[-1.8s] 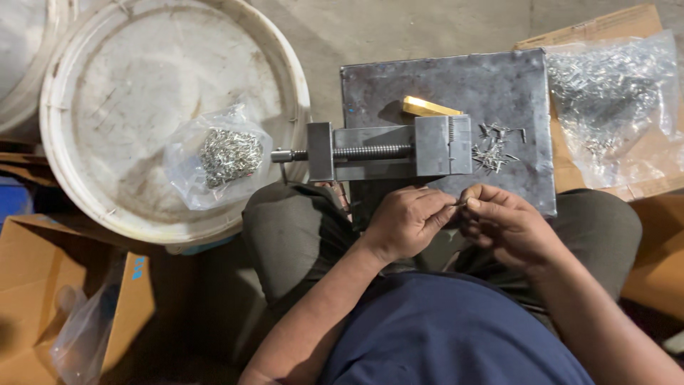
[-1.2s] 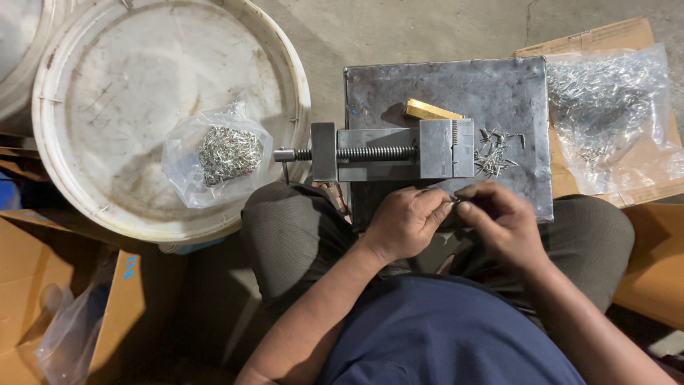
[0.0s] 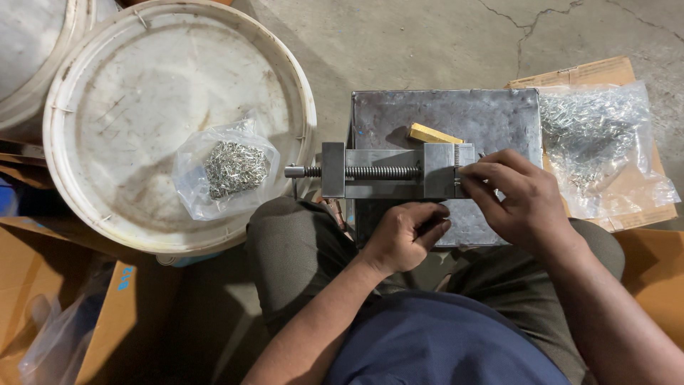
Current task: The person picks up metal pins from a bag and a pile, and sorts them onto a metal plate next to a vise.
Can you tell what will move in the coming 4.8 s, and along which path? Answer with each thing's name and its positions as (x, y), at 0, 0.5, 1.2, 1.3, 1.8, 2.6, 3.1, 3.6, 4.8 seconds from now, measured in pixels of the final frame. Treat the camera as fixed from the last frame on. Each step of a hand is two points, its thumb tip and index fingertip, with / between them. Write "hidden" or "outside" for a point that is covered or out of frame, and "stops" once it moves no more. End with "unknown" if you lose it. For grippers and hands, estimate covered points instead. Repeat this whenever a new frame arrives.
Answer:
small metal pin: hidden hidden hidden hidden hidden (460, 227) (450, 228) (464, 184) (459, 184)
left hand: (448, 224)/(447, 215) (438, 217)/(436, 211) (439, 219)/(436, 210) (439, 220)/(435, 210) (442, 223)/(437, 212) (456, 240)/(456, 232) (449, 225)/(444, 227) (455, 229)/(451, 221) (453, 229)/(449, 219)
right hand: (470, 184)/(469, 172) (461, 236)/(466, 224) (453, 235)/(452, 210) (457, 235)/(456, 214) (469, 219)/(468, 207) (464, 232)/(463, 236) (458, 237)/(459, 226) (477, 186)/(480, 181) (474, 192)/(472, 181)

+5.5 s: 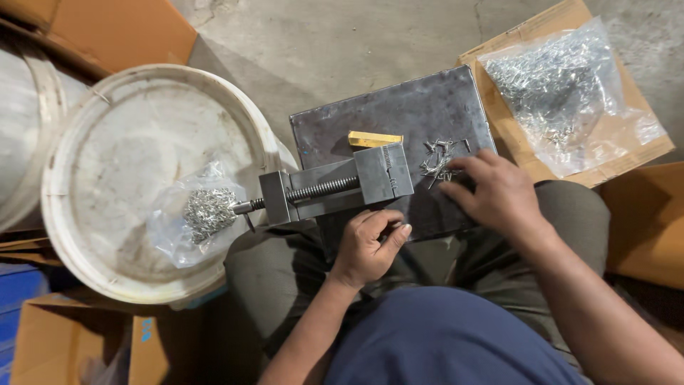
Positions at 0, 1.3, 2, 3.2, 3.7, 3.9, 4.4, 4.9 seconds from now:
small metal pin: hidden (410, 220) (416, 185) hidden hidden hidden hidden hidden
small metal pin: hidden hidden hidden hidden hidden (444, 191) (447, 195) (431, 212)
left hand: (409, 227)/(401, 221) (404, 220)/(409, 226) (421, 223)/(428, 222) (413, 228)/(413, 224) (417, 228)/(416, 223) (418, 228)/(418, 222) (429, 226)/(425, 209) (428, 220)/(427, 207)
right hand: (449, 183)/(457, 168) (420, 226)/(418, 217) (427, 189)/(424, 181) (447, 198)/(450, 184) (448, 199)/(454, 188) (450, 197)/(456, 188) (455, 197)/(456, 195) (445, 208)/(444, 210)

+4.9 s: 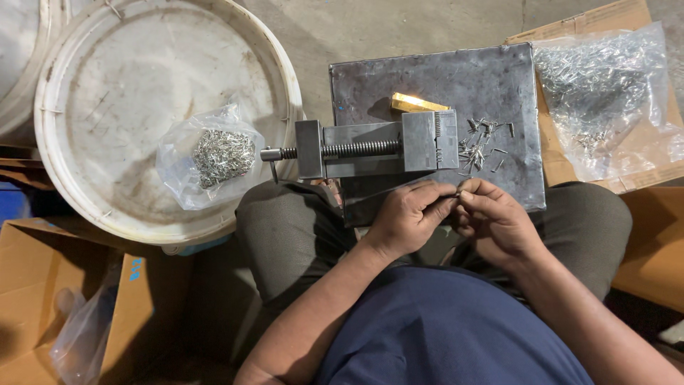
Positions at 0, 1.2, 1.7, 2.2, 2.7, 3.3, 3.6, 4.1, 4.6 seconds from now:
small metal pin: (455, 195) (457, 154) (454, 164) (453, 153) (453, 151) (446, 195) (453, 195) (451, 150) hidden
left hand: (454, 202)/(454, 188) (445, 199)/(453, 203) (448, 200)/(453, 206) (449, 200)/(454, 208) (450, 200)/(454, 208) (452, 203)/(447, 199) (451, 203)/(447, 192) stops
right hand: (468, 194)/(465, 195) (469, 159)/(473, 151) (465, 168)/(468, 159) (464, 159)/(466, 152) (464, 158)/(465, 151) (459, 199)/(462, 190) (462, 196)/(464, 187) (464, 156)/(463, 145) (481, 152)/(481, 141)

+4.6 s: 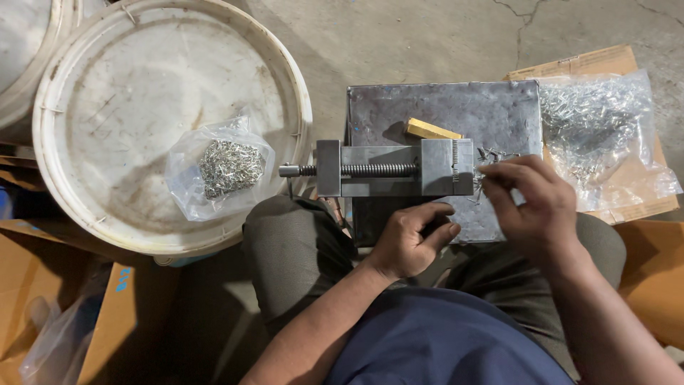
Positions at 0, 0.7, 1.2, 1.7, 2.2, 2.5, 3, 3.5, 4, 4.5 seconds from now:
small metal pin: hidden hidden hidden hidden hidden hidden hidden (458, 226) (463, 209) (458, 184)
left hand: (457, 228)/(455, 212) (448, 231)/(444, 217) (452, 231)/(450, 214) (452, 231)/(450, 213) (450, 231)/(447, 214) (451, 231)/(448, 214) (452, 232)/(449, 214) (460, 228)/(451, 223) (445, 219)/(449, 223) (451, 225)/(453, 220)
right hand: (487, 180)/(487, 169) (473, 211)/(477, 205) (475, 205)/(477, 194) (476, 221)/(476, 212) (468, 224)/(470, 215) (474, 216)/(476, 208) (465, 215)/(470, 213) (464, 229)/(471, 224) (467, 213)/(471, 209) (468, 190)/(467, 180)

